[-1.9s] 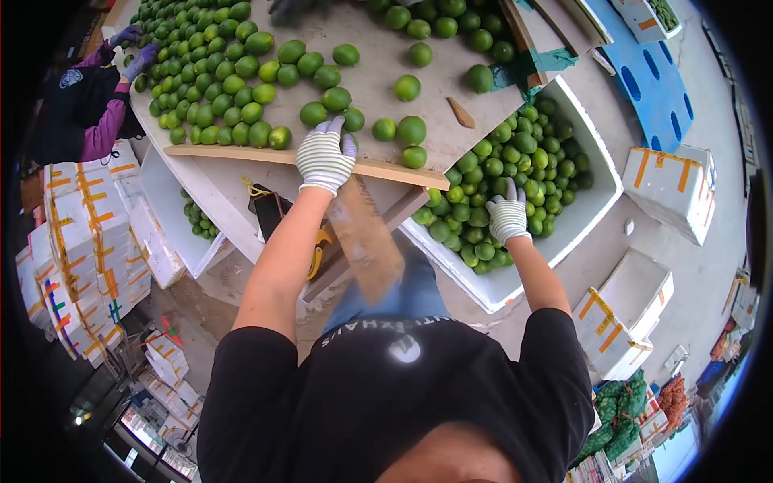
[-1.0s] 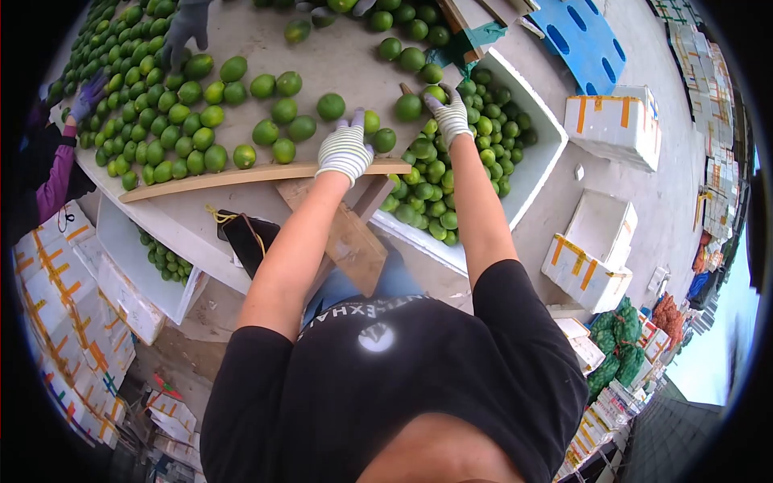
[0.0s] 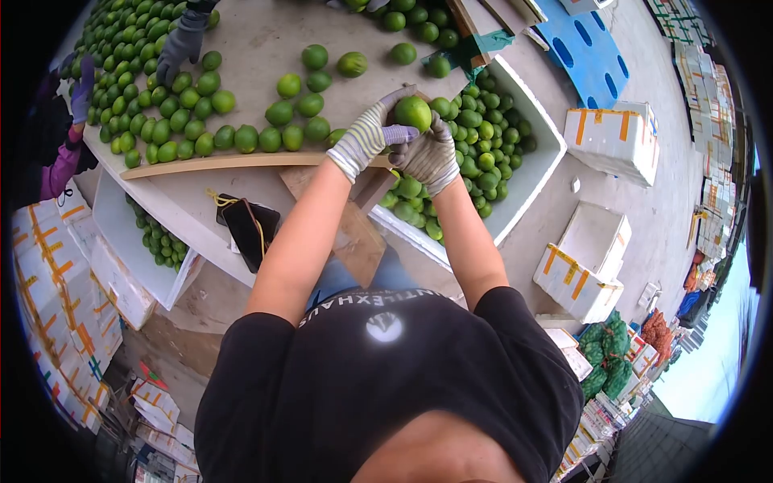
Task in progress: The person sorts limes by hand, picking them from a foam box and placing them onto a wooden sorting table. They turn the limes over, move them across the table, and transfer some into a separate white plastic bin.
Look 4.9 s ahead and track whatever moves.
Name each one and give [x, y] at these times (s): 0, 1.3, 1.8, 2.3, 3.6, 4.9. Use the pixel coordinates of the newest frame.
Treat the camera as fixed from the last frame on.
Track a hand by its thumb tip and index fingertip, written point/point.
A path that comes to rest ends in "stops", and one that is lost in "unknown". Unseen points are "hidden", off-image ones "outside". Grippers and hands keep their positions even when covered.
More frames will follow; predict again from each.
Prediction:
bright green lime: hidden hidden hidden [269, 98] [154, 218] hidden
left hand: [417, 134]/[416, 92] [284, 145]/[274, 119] [352, 144]/[348, 116] [317, 127]/[303, 92] [139, 215]/[155, 206] [371, 146]/[368, 103]
right hand: [441, 115]/[404, 110] [387, 124]/[395, 94] [357, 68]/[373, 37] [383, 93]/[384, 64] [418, 115]/[425, 95] [387, 96]/[406, 67]

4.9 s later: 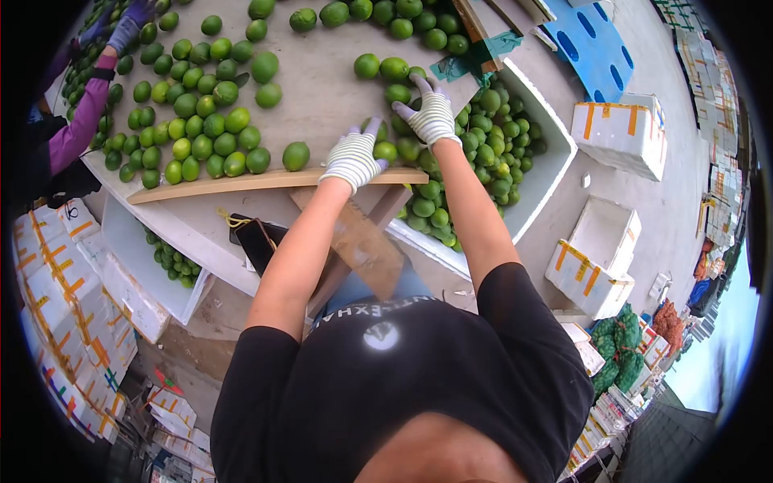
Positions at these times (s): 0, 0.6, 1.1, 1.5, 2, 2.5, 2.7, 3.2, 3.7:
dark green lime: hidden hidden [285, 169] [246, 176] [245, 182] [317, 169] [307, 175] hidden hidden
light green lime: hidden hidden [369, 67] [369, 67] [347, 61] [345, 112] [306, 136] [156, 288] hidden
left hand: [383, 163]/[377, 117] [411, 103]/[387, 85] [278, 151]/[275, 144] [229, 159]/[237, 154] [226, 168]/[235, 153] [305, 139]/[322, 110] [288, 143]/[309, 118] [143, 293]/[154, 293] [205, 186]/[197, 171]
right hand: [397, 109]/[415, 78] [409, 116]/[404, 96] [392, 94]/[398, 71] [407, 86]/[410, 65] [342, 70]/[340, 47] [353, 118]/[340, 83] [342, 127]/[342, 92] [369, 90]/[371, 70] [289, 78]/[269, 58]

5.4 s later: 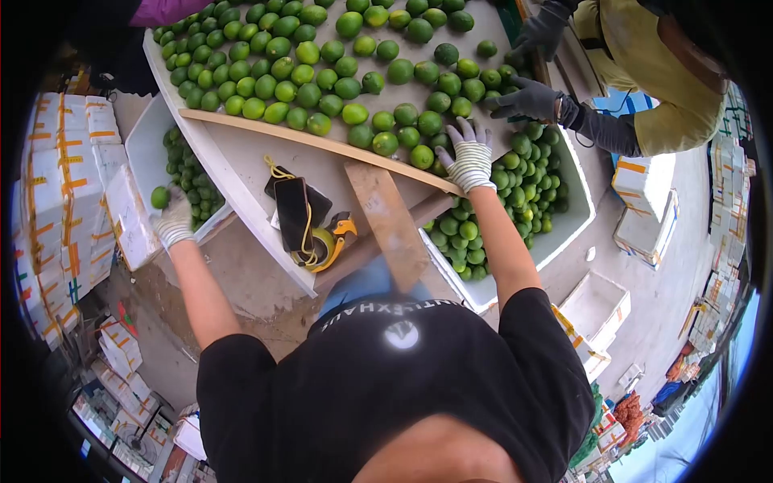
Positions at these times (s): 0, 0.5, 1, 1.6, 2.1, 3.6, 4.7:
left hand: [152, 208]/[165, 186] [291, 110]/[284, 93] [332, 96]/[335, 69] [343, 115]/[325, 84] [395, 150]/[392, 110] [505, 205]/[488, 186] [400, 248]/[404, 241]
right hand: [442, 152]/[452, 128] [477, 158]/[491, 135] [484, 167]/[500, 143] [504, 166]/[521, 152] [467, 166]/[477, 149] [508, 208]/[510, 193] [521, 182]/[534, 164]

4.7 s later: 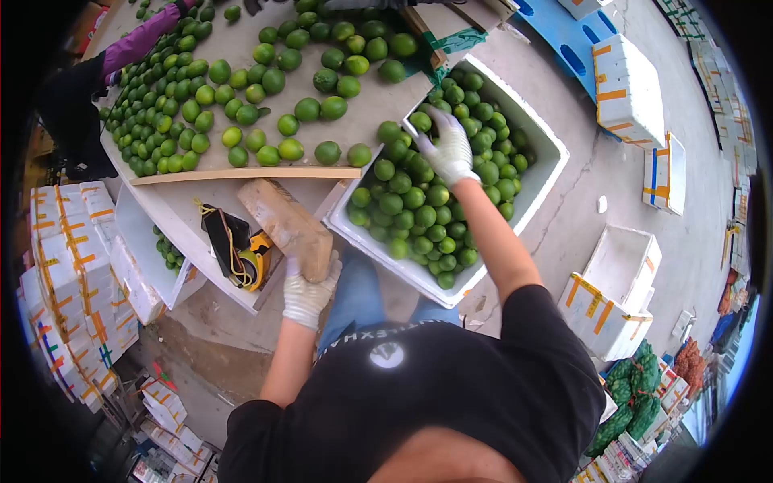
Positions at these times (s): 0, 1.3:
wooden block: [287, 227] [397, 110]
left hand: [288, 249]/[310, 242] [349, 126]/[360, 101]
right hand: [420, 138]/[431, 112] [393, 104]/[434, 88]

